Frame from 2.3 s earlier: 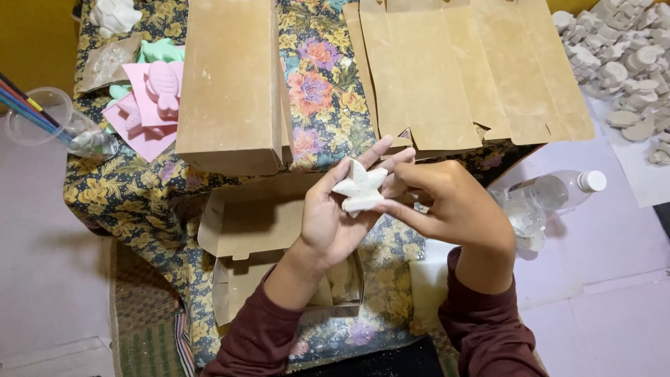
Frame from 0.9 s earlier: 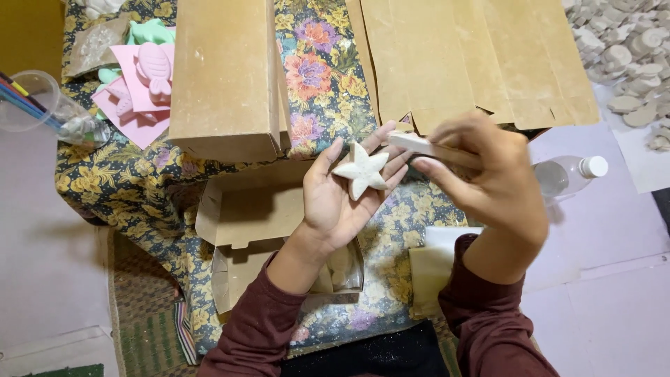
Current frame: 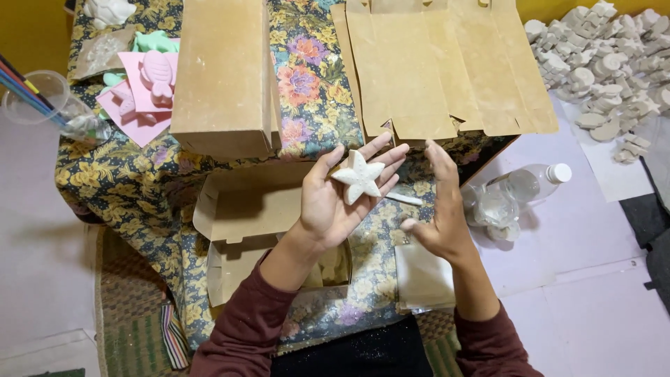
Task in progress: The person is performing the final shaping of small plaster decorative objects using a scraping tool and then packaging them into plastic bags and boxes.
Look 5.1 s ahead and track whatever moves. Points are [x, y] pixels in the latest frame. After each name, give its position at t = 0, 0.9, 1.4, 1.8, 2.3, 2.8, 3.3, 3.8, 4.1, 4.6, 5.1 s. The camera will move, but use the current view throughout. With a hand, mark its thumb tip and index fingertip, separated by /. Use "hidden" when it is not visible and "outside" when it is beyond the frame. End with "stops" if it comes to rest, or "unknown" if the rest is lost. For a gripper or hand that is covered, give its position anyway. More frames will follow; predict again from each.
white plaster starfish: [359, 177] [372, 207] stops
translucent plastic bag: [423, 274] [423, 274] [426, 255] [431, 246] [485, 208] [395, 257] [380, 251] [355, 254] [339, 248] [360, 243] [354, 249]
left hand: [339, 148]/[386, 136] [368, 259]/[376, 238] [383, 271]/[396, 257] [409, 281]/[418, 266] [436, 295]/[418, 238] [387, 242]/[384, 243] [322, 234]/[330, 234] [352, 270]/[352, 263] [338, 245]/[346, 274] [339, 254]/[328, 254] [356, 252]/[327, 251]
right hand: [402, 233]/[429, 144] [366, 225]/[375, 195] [400, 275]/[400, 244] [434, 230]/[425, 235] [492, 249]/[472, 255] [413, 276]/[414, 239] [406, 259]/[411, 267] [411, 237]/[392, 244] [393, 247]/[391, 241] [402, 260]/[420, 250] [409, 254]/[419, 254]

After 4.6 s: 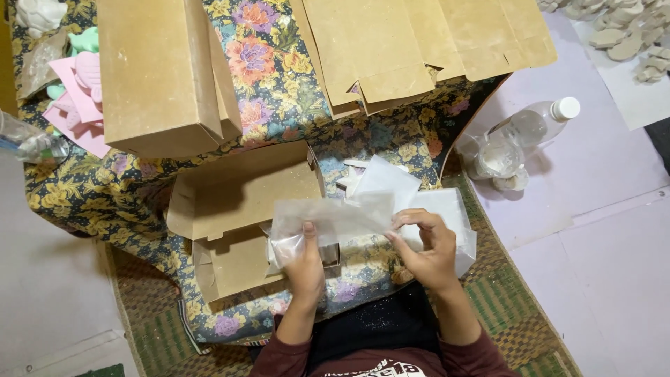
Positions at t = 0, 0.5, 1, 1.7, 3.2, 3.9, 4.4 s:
white plaster starfish: [350, 182] [350, 182] [350, 182] [350, 182] [350, 182] [379, 194] [377, 239]
translucent plastic bag: [333, 223] [329, 230] [331, 248] [330, 249] [255, 233] [273, 233] [300, 241]
translucent plastic bag: [386, 183] [386, 183] [386, 183] [386, 183] [403, 197] [392, 196] [392, 196]
left hand: [325, 233]/[317, 233] [343, 227]/[317, 230] [304, 235]/[319, 260] [331, 230]/[326, 231] [246, 229]/[266, 229] [264, 233]/[263, 233] [286, 229]/[283, 226]
right hand: [384, 233]/[400, 220] [390, 226]/[401, 224] [390, 242]/[392, 238] [372, 257]/[365, 249] [346, 204]/[365, 161] [383, 209]/[397, 178] [389, 254]/[413, 231]

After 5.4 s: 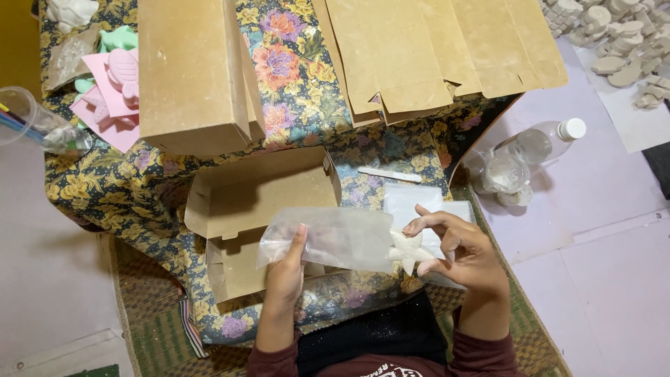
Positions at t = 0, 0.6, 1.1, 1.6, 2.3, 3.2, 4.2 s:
white plaster starfish: [408, 251] [375, 233] [367, 229] [365, 221] [396, 214] [384, 212] [385, 214]
translucent plastic bag: [327, 240] [340, 232] [343, 235] [341, 243] [397, 239] [383, 208] [390, 191]
left hand: [301, 230]/[305, 224] [332, 231]/[357, 218] [362, 248]/[369, 249] [370, 235]/[381, 218] [371, 237]/[392, 220] [376, 201]/[376, 211] [387, 222]/[388, 218]
right hand: [417, 271]/[448, 262] [395, 243]/[404, 251] [416, 235]/[418, 200] [395, 221]/[376, 200] [425, 178]/[403, 165] [378, 228]/[376, 210] [384, 225]/[383, 222]

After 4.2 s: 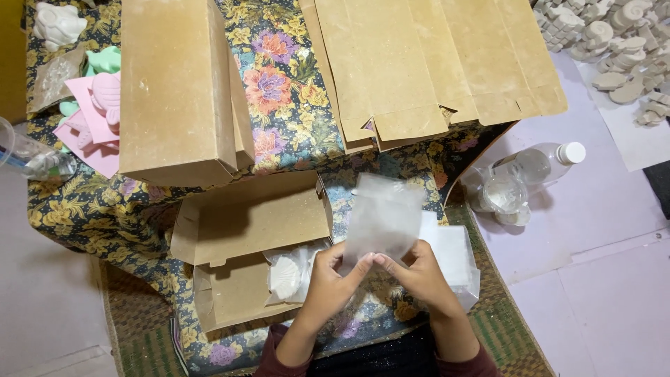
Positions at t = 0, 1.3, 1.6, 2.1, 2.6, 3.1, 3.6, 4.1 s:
white plaster starfish: [375, 251] [374, 266] hidden hidden hidden hidden [381, 251] hidden
translucent plastic bag: [381, 223] [374, 264] [391, 259] [377, 252] [367, 250] [362, 251] [397, 222] [401, 242]
left hand: [376, 259]/[379, 252] [379, 260]/[374, 248] [382, 260]/[392, 253] [403, 269]/[391, 257] [386, 264]/[374, 259] [385, 259]/[364, 260] [369, 270]/[336, 213] [371, 260]/[375, 246]
right hand: [375, 258]/[374, 253] [378, 254]/[385, 226] [385, 255]/[411, 221] [375, 251]/[367, 247] [368, 252]/[361, 242] [366, 254]/[358, 245] [391, 236]/[386, 253] [398, 249]/[389, 236]

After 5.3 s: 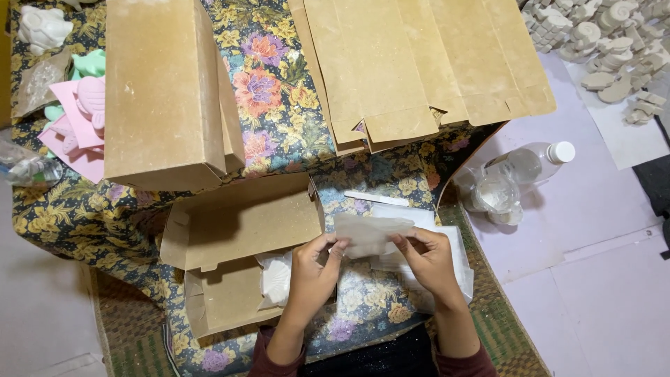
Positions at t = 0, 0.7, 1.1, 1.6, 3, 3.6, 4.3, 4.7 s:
translucent plastic bag: [372, 236] [368, 236] [370, 242] [373, 254] [370, 264] [366, 254] [368, 263] [361, 268]
left hand: [348, 245]/[352, 239] [355, 271]/[352, 241] [344, 264]/[351, 252] [360, 269]/[354, 244] [354, 274]/[359, 247] [358, 264]/[343, 234] [352, 263]/[353, 249] [347, 262]/[350, 247]
right hand: [393, 240]/[387, 236] [382, 266]/[381, 235] [407, 252]/[391, 249] [406, 260]/[381, 246] [382, 272]/[368, 236] [384, 245]/[381, 226] [380, 258]/[380, 252] [368, 279]/[369, 269]

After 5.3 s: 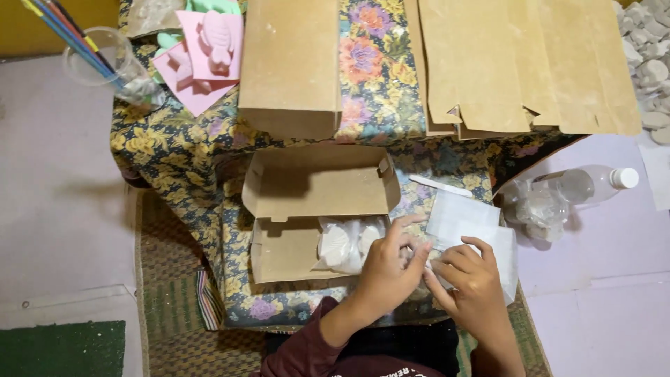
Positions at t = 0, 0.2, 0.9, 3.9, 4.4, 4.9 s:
white plaster starfish: hidden [380, 254] [322, 249] [334, 264] stops
translucent plastic bag: [421, 262] [379, 254] [324, 255] [337, 264] stops
chunky white plaster figure: hidden hidden hidden outside [471, 243] [432, 217]
left hand: [430, 245]/[425, 220] [367, 249]/[358, 224] [327, 267]/[308, 242] unknown
right hand: [425, 269]/[430, 275] [409, 251]/[412, 252] [338, 246]/[335, 243] outside [491, 235]/[515, 237] [487, 215]/[491, 187]

